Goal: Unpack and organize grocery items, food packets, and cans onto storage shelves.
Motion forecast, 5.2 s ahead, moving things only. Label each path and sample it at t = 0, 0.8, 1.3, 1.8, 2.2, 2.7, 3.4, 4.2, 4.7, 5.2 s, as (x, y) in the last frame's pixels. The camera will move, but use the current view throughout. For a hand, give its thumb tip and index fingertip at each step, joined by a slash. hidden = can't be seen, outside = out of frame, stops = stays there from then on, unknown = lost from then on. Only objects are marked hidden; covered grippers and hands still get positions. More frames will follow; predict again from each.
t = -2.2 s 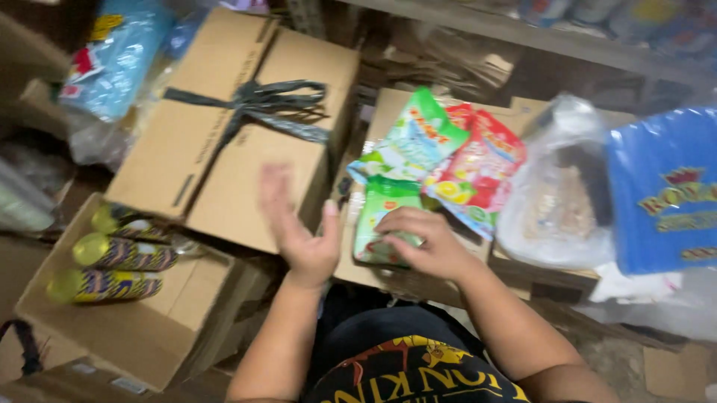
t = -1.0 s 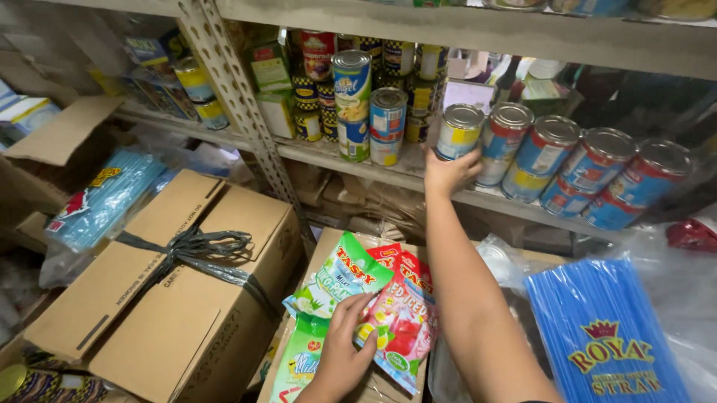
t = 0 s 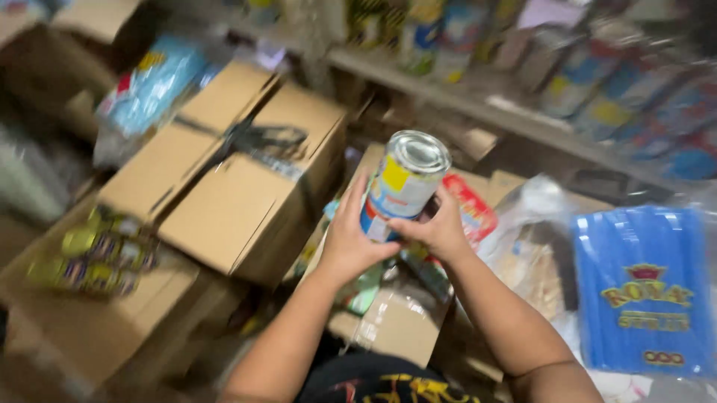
yellow, white and blue can: (408, 175) outside (121, 274) (153, 263) (162, 254) (167, 249) (141, 249) stops
blue and red milk can: (379, 221) (11, 328) (123, 302) (127, 293) (145, 286) (131, 275) (38, 275) hidden hidden hidden
left hand: (402, 242)/(361, 169) (132, 294)/(58, 268) (153, 283)/(129, 286) (175, 290)/(141, 288) (185, 290)/(157, 281) (176, 266)/(137, 273) (87, 248)/(61, 253) (409, 200)/(409, 170) (506, 218)/(515, 192) (513, 224)/(520, 191)
right hand: (397, 222)/(410, 179) (56, 316)/outside (131, 286)/(116, 259) (173, 272)/(145, 260) (180, 264)/(173, 258) (181, 268)/(179, 259) (85, 281)/(66, 264) (466, 161)/(473, 148) (611, 80)/(683, 36) (612, 79)/(674, 66)

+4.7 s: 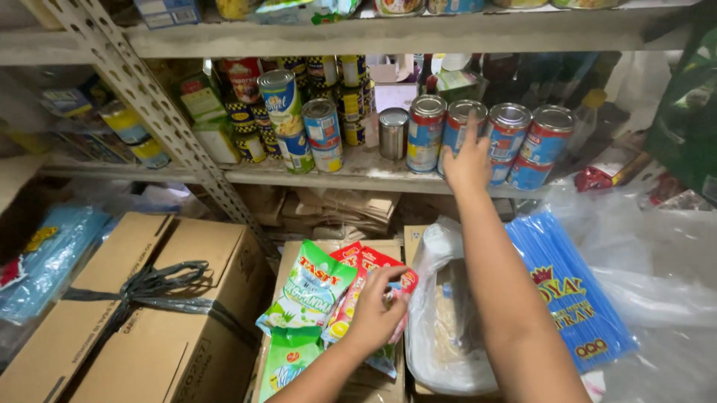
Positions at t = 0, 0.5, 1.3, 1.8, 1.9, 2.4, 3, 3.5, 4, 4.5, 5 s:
blue and red milk can: (464, 125) (469, 136) (366, 273) (329, 301) (326, 301) (162, 367) outside outside outside outside outside
blue and red milk can: (426, 121) (426, 121) (426, 121) (414, 127) (414, 128) (378, 184) outside outside outside outside outside
left hand: (405, 297)/(404, 270) (415, 299)/(410, 266) (394, 296)/(366, 261) (356, 317)/(334, 289) (351, 317)/(330, 289) (202, 380)/(217, 320) outside outside outside outside outside
right hand: (446, 151)/(475, 113) (446, 151)/(479, 134) (380, 267)/(378, 232) (396, 142)/(424, 117) (398, 137)/(423, 115) (372, 195)/(363, 155) outside outside outside outside outside

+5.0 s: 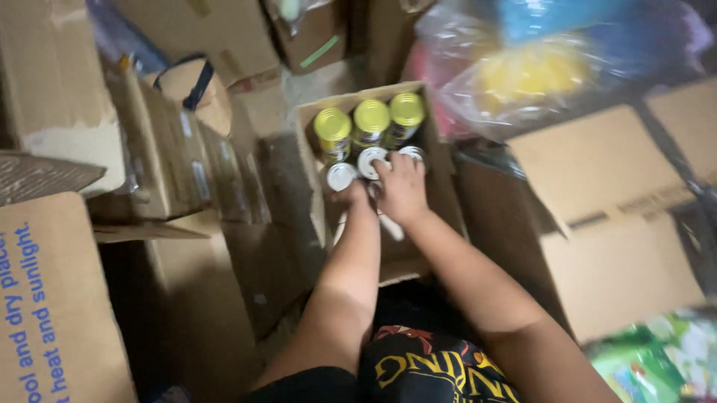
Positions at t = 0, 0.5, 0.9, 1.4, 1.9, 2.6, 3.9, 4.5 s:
left hand: (368, 171)/(354, 166) (484, 146)/(409, 111) outside outside outside outside outside outside
right hand: (377, 188)/(374, 164) (641, 324)/(699, 313) outside outside outside outside outside outside

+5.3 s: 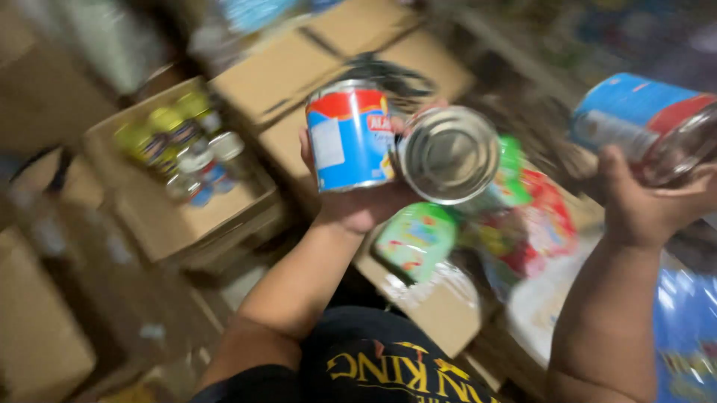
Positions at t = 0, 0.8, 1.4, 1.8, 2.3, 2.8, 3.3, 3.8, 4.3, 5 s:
blue and red milk can: (352, 137) outside outside (57, 152) (130, 159) (185, 160) (220, 187) (199, 191) stops
blue and red milk can: (448, 154) outside (21, 137) (123, 149) (168, 164) (179, 152) (179, 148) (163, 142) (246, 184) (235, 165)
blue and red milk can: (644, 125) (151, 127) (202, 130) (194, 124) (206, 124) stops
left hand: (293, 127)/(399, 126) outside (23, 194)/(76, 154) (105, 172)/(164, 155) (159, 175)/(212, 163) (201, 168)/(243, 172) (262, 197)/(246, 199) (259, 200)/(244, 186) (283, 194)/(274, 181) (261, 174)/(261, 178)
right hand: (610, 168)/(709, 140) (176, 149)/(147, 117) (216, 149)/(201, 133) (224, 146)/(205, 121) (235, 182)/(200, 158) (226, 162)/(204, 145) (236, 160)/(211, 146) (235, 159)/(211, 145) stops

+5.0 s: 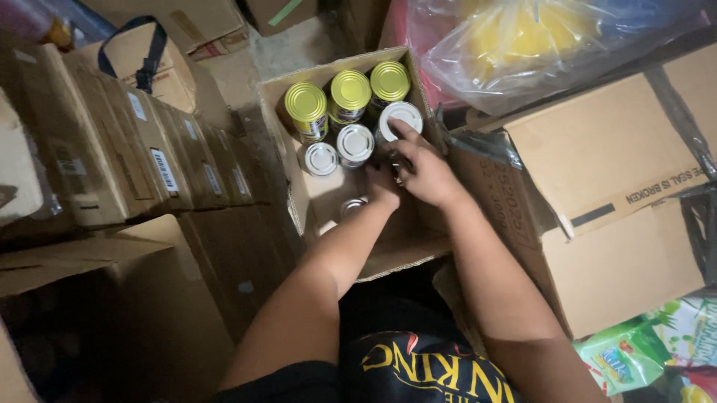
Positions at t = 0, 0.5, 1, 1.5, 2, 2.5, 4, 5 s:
blue and red milk can: (354, 209) (351, 209) (387, 176) (398, 180) (400, 177) (417, 192) stops
left hand: (388, 159)/(382, 159) (366, 227)/(360, 195) (406, 173)/(384, 161) (412, 189)/(396, 177) (409, 181)/(388, 166) (390, 197)/(381, 182) outside outside
right hand: (403, 172)/(385, 147) (406, 173)/(383, 146) (402, 167)/(386, 145) (405, 170)/(391, 147) (408, 171)/(393, 144) (434, 256)/(424, 220) outside outside

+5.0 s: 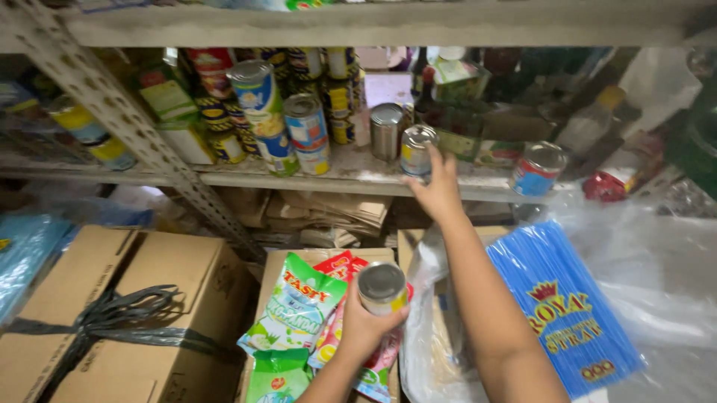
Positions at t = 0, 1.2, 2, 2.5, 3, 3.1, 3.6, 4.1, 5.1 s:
yellow, white and blue can: (383, 291) outside outside outside outside outside outside hidden hidden
blue and yellow labelled can: (418, 151) outside outside outside outside outside hidden hidden hidden
left hand: (407, 310)/(378, 272) outside outside outside outside outside outside outside (517, 350)/(524, 313)
right hand: (402, 184)/(426, 147) outside outside outside outside outside outside outside (530, 270)/(553, 227)

